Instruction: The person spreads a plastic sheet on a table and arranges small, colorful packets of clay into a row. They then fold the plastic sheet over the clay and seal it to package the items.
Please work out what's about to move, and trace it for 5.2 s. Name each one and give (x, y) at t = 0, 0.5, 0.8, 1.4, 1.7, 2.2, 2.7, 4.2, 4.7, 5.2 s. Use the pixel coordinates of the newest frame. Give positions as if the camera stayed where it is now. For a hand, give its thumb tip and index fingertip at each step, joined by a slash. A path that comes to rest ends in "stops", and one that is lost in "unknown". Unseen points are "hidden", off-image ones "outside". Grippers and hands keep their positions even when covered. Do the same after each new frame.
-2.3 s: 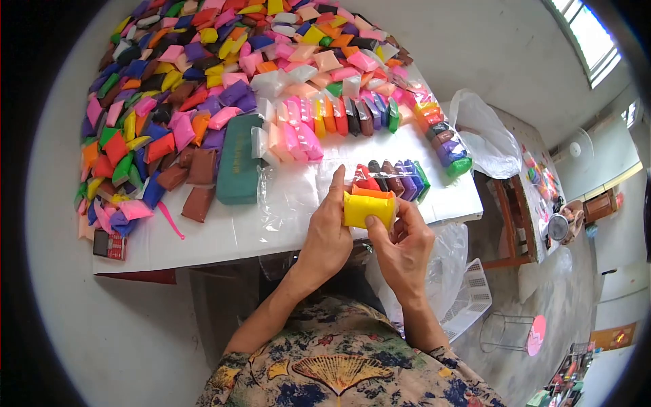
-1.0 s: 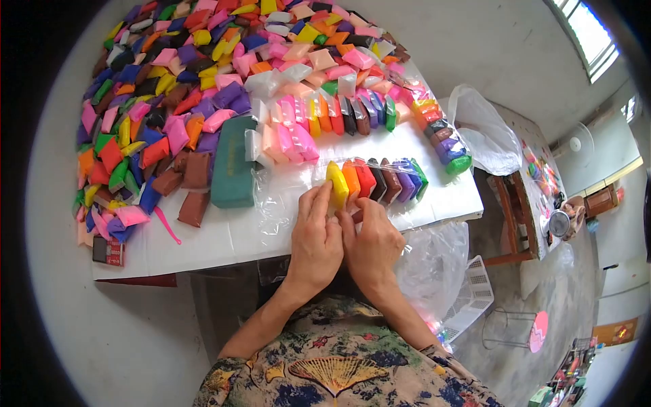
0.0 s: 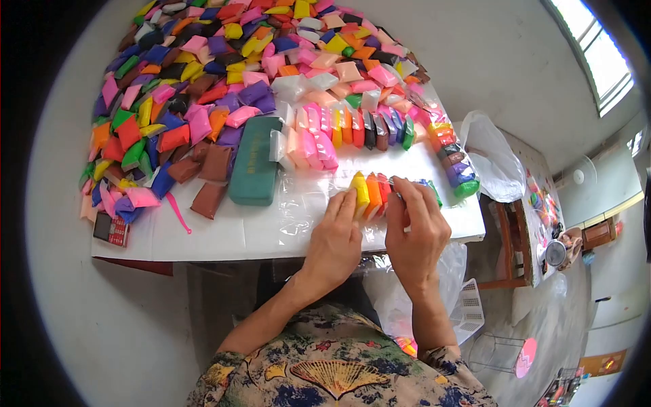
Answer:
two pink clay packets: (318, 151) (318, 151) (317, 144) (395, 157) (379, 226) (358, 217) (349, 203) (350, 183) (350, 183) (339, 193)
white and peach clay packets: (288, 149) (288, 149) (288, 149) (288, 149) (288, 149) (288, 149) (288, 149) (288, 149) (321, 172) (372, 210)
clear plastic wrapping sheet: (344, 203) (335, 206) (334, 207) (338, 206) (335, 210) (340, 212) (342, 210) (327, 213) (330, 216) (339, 216)
row of red, black, brown, purple, blue and green clay packets: (405, 191) (414, 203) stops
left hand: (352, 225)/(349, 188) (362, 235)/(370, 206) (364, 237)/(371, 211) (352, 236)/(351, 190) (347, 238)/(340, 191) (336, 237)/(330, 192) (331, 240)/(333, 201) (350, 238)/(348, 205) (349, 240)/(348, 205) (341, 250)/(332, 204)
right hand: (392, 197)/(396, 184) (302, 150)/(334, 152) (314, 152)/(335, 153) (390, 166)/(401, 158) (374, 236)/(390, 218) (355, 233)/(380, 212) (343, 226)/(366, 216) (267, 146)/(292, 146) (287, 151)/(301, 144) (372, 215)/(391, 198)

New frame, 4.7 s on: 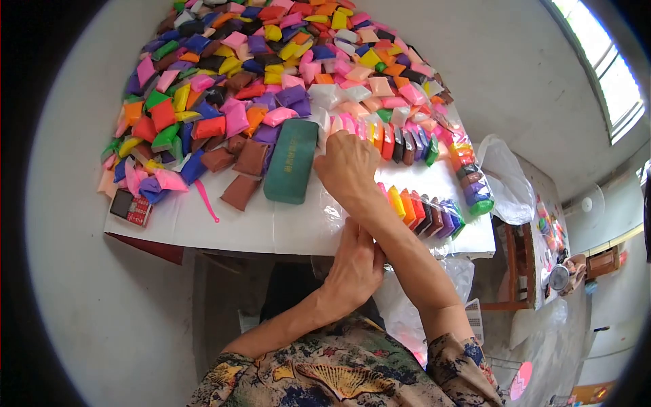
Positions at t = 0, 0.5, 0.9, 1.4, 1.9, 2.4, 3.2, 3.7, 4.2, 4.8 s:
white and peach clay packets: (357, 177) (404, 215) (394, 232) (384, 220) (378, 220) (379, 221) (358, 212) (353, 203) (353, 197) (369, 202)
clear plastic wrapping sheet: (361, 219) (370, 220) (369, 221) (370, 221) (372, 222) (376, 226) (381, 229) (385, 230) (387, 232) (407, 238)
left hand: (376, 243)/(379, 211) (367, 252)/(364, 208) (370, 247)/(370, 215) (362, 245)/(360, 205) (356, 240)/(348, 197) (367, 257)/(359, 205) (348, 275)/(353, 255) (329, 268)/(323, 272) (328, 271)/(320, 278) (371, 226)/(376, 167)
right hand: (323, 155)/(336, 150) (405, 220)/(421, 206) (394, 238)/(410, 227) (389, 218)/(393, 212) (382, 223)/(392, 213) (377, 230)/(394, 217) (353, 226)/(375, 228) (343, 215)/(363, 224) (339, 215)/(362, 225) (449, 242)/(485, 202)

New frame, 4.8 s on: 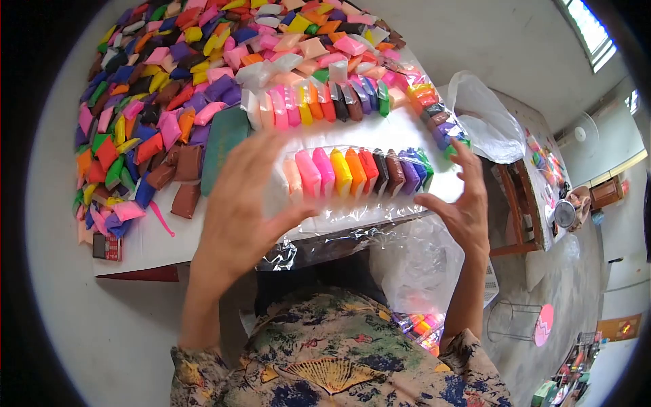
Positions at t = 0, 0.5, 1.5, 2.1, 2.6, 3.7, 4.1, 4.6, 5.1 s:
clear plastic wrapping sheet: (346, 209) (345, 200) (358, 198) (353, 201) (348, 203) (342, 201) (337, 203) stops
left hand: (301, 204)/(283, 135) (328, 195)/(331, 147) (352, 194)/(374, 152) (350, 188)/(374, 158) (348, 187)/(375, 155) (317, 200)/(323, 140) (299, 200)/(298, 142) (281, 201)/(271, 130) (286, 199)/(261, 130)
right hand: (416, 199)/(451, 142) (388, 186)/(420, 140) (420, 193)/(436, 143) (399, 184)/(411, 141) (384, 190)/(398, 139) (357, 196)/(366, 135) (336, 195)/(341, 137) (315, 197)/(308, 132) (349, 200)/(346, 123)

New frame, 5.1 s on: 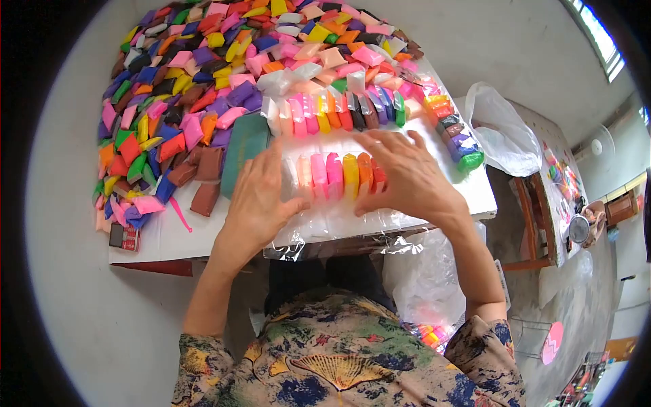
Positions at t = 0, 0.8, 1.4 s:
clear plastic wrapping sheet: (348, 212) (348, 212) (366, 199)
left hand: (301, 203)/(279, 137) (352, 188)/(360, 126) (368, 234)/(360, 176)
right hand: (361, 207)/(360, 133) (387, 268)/(396, 221) (402, 212)/(402, 204)

